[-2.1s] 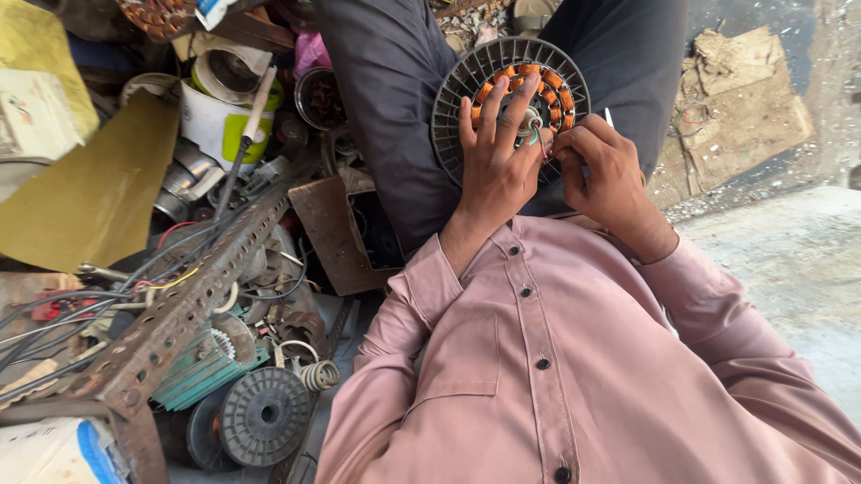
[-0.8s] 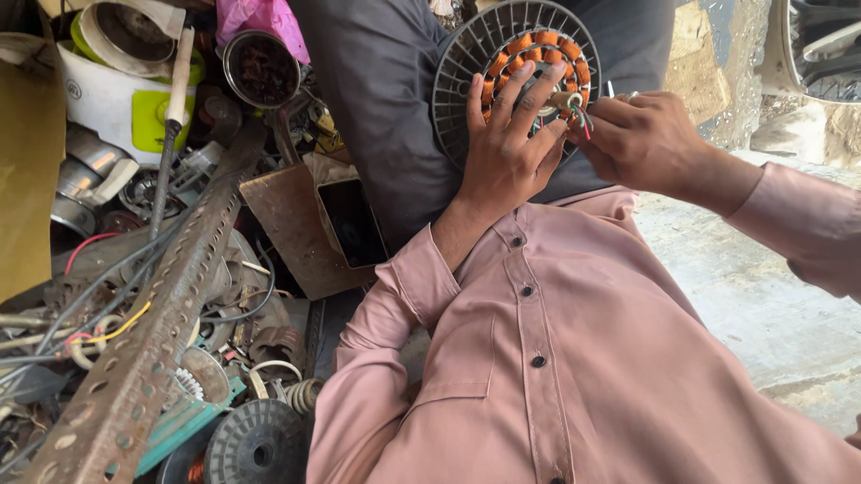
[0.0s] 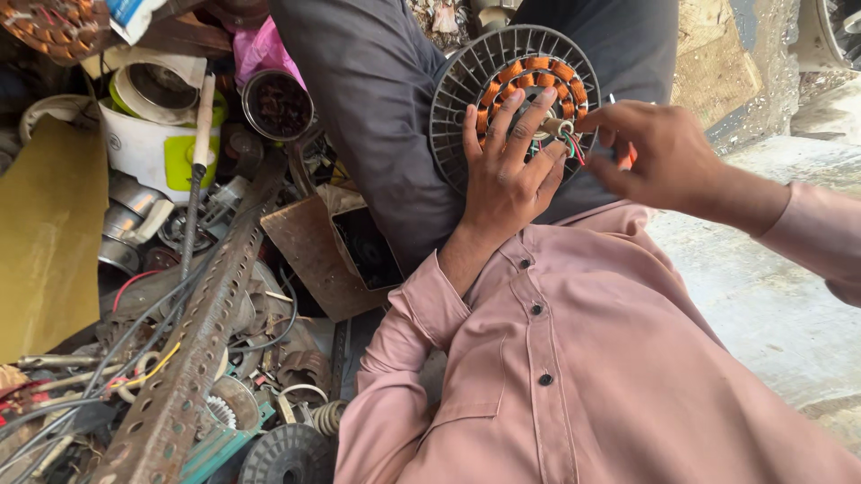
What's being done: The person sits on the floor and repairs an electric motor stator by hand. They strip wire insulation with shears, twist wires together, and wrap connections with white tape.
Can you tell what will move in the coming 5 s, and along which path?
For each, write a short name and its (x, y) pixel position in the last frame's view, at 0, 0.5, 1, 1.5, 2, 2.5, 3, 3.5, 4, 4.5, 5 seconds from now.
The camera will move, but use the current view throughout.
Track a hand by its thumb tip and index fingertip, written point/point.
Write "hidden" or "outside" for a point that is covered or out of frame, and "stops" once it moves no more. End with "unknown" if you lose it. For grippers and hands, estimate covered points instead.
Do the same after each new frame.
copper-wound motor stator with lead wires: (533, 110) (534, 110) (532, 112) (534, 111) (535, 113) (537, 110) (558, 108) (557, 115) (555, 116) (542, 107) (543, 108)
left hand: (562, 155)/(560, 149) (561, 154)/(557, 150) (563, 158)/(555, 150) (567, 155)/(558, 147) (563, 156)/(556, 149) (572, 158)/(551, 153) (583, 132)/(593, 108) (586, 139)/(589, 116) (580, 145)/(578, 114) (577, 162)/(556, 140) (543, 153)/(530, 143)
right hand: (591, 152)/(591, 141) (589, 158)/(594, 140) (592, 164)/(599, 143) (589, 166)/(592, 150) (582, 155)/(583, 160) (578, 139)/(577, 162) (582, 150)/(580, 162) (598, 139)/(589, 146) (608, 126)/(606, 133) (590, 137)/(594, 128) (588, 129)/(598, 128)

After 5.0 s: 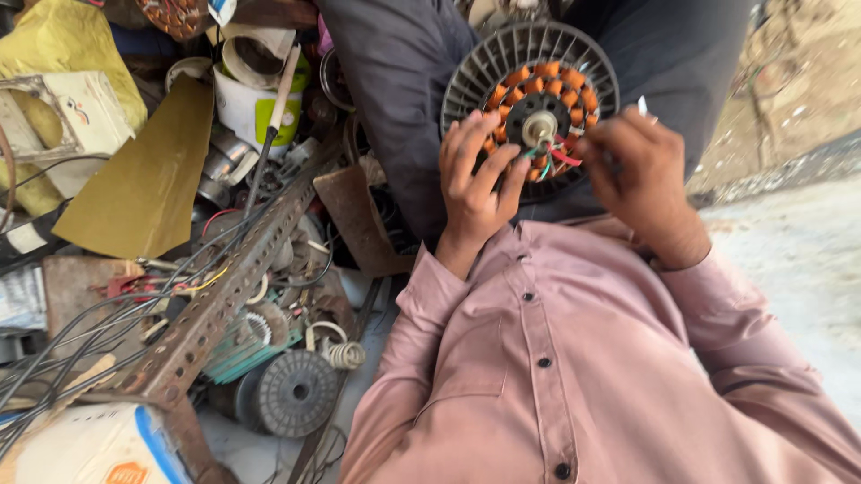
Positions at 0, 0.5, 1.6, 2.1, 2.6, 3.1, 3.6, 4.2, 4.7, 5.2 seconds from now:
copper-wound motor stator with lead wires: (541, 117) (526, 133) (539, 127) stops
orange-handled scissors: (643, 109) (643, 109) (637, 176) (698, 117) outside outside outside outside outside outside
left hand: (528, 161)/(516, 150) (542, 203)/(525, 175) unknown
right hand: (579, 143)/(588, 143) (665, 78)/(669, 74) (627, 210)/(640, 181) (677, 145)/(669, 115) (526, 3)/outside (532, 3)/outside (531, 3)/outside (531, 3)/outside (533, 12)/outside outside

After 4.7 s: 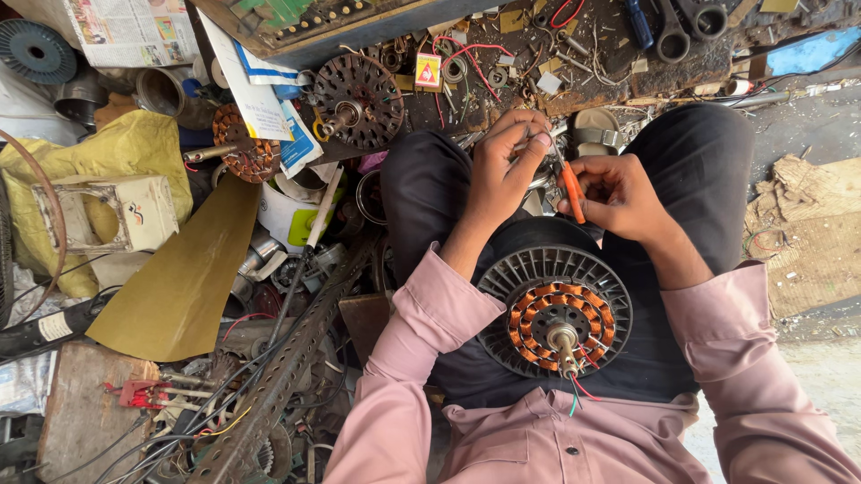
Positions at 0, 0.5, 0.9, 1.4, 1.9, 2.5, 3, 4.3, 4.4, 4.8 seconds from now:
orange-handled scissors: (568, 177) (579, 174) (572, 171) (578, 172) (594, 160) (633, 135) (692, 306) (649, 380) stops
white insulating sleeve: (538, 137) hidden hidden hidden hidden hidden (521, 121) (595, 424) (591, 418) hidden
left hand: (545, 138)/(547, 140) (552, 135)/(546, 148) (549, 136)/(545, 153) (548, 134)/(541, 155) (545, 132)/(538, 142) (536, 135)/(530, 132) (510, 123)/(526, 114) (548, 417)/(554, 412) (559, 411)/(561, 406) (570, 393)/(562, 386)
right hand: (566, 208)/(560, 185) (579, 202)/(569, 197) (576, 195)/(565, 194) (580, 195)/(575, 196) (623, 165)/(604, 185) (636, 156)/(621, 133) (679, 332)/(689, 330) (588, 424)/(589, 421) (587, 421)/(590, 418) (581, 409)/(585, 410)

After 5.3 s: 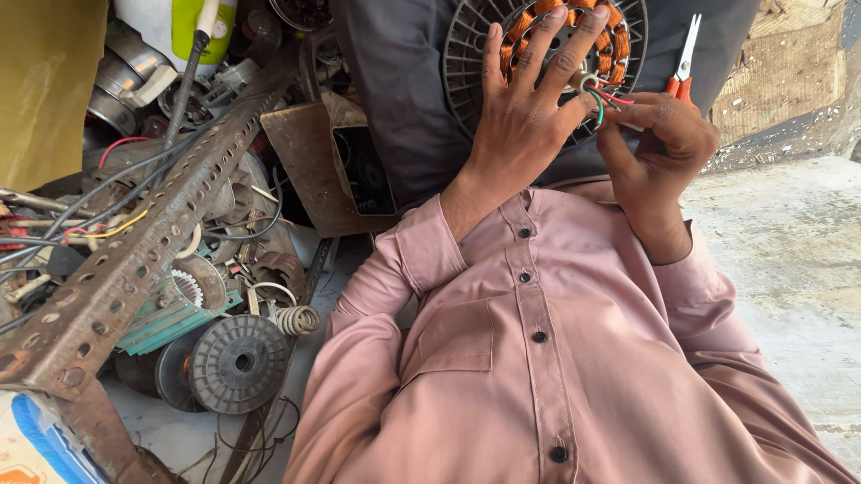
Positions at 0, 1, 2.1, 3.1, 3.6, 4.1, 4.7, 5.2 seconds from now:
left hand: (595, 105)/(583, 106) (588, 105)/(575, 104) (575, 77)/(597, 26) (596, 79)/(595, 48) (587, 85)/(592, 51) (589, 104)/(591, 94) (590, 109)/(596, 103) (585, 112)/(591, 102)
right hand: (605, 119)/(612, 111) (598, 109)/(610, 109) (606, 95)/(620, 84) (601, 75)/(619, 70) (628, 98)/(640, 95) (611, 118)/(623, 104) (614, 117)/(622, 121) (614, 109)/(618, 116)

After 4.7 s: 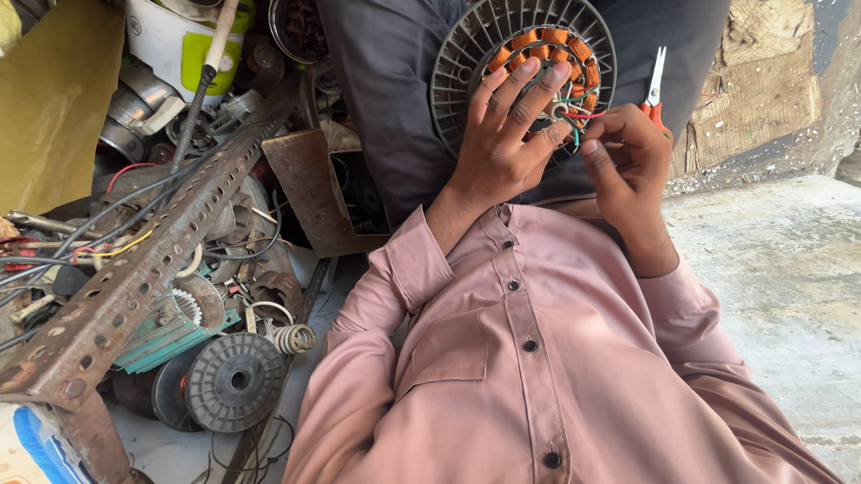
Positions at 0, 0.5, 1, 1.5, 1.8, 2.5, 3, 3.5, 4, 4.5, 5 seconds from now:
copper-wound motor stator with lead wires: (542, 86) (542, 84) (547, 87) (533, 81) (533, 81) (528, 84) (524, 82) (520, 87) (522, 89) (527, 95) (529, 95)
left hand: (564, 131)/(569, 125) (559, 134)/(564, 124) (547, 136)/(552, 123) (547, 135)/(562, 121) (550, 142)/(561, 128) (551, 150)/(555, 140) (544, 147)/(549, 137) (538, 149)/(549, 138) (540, 150)/(547, 142) stops
right hand: (585, 137)/(593, 141) (585, 131)/(589, 136) (596, 128)/(598, 119) (580, 152)/(579, 145) (583, 149)/(575, 148) (568, 144)/(571, 149) (571, 144)/(569, 133) (558, 146)/(558, 157) (552, 150)/(553, 172) (563, 172)/(567, 160) (572, 166)/(574, 163)

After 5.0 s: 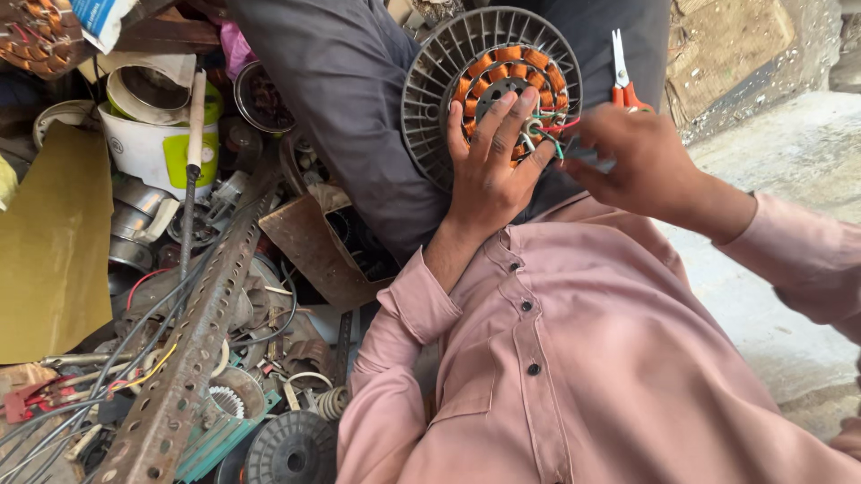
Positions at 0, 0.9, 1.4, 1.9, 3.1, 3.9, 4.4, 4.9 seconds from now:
right hand: (575, 159)/(576, 155) (570, 151)/(569, 159) (563, 157)/(560, 166) (572, 168)/(572, 158) (566, 145)/(574, 161) (560, 157)/(561, 152) (557, 159)/(560, 156) (552, 169)/(555, 165)

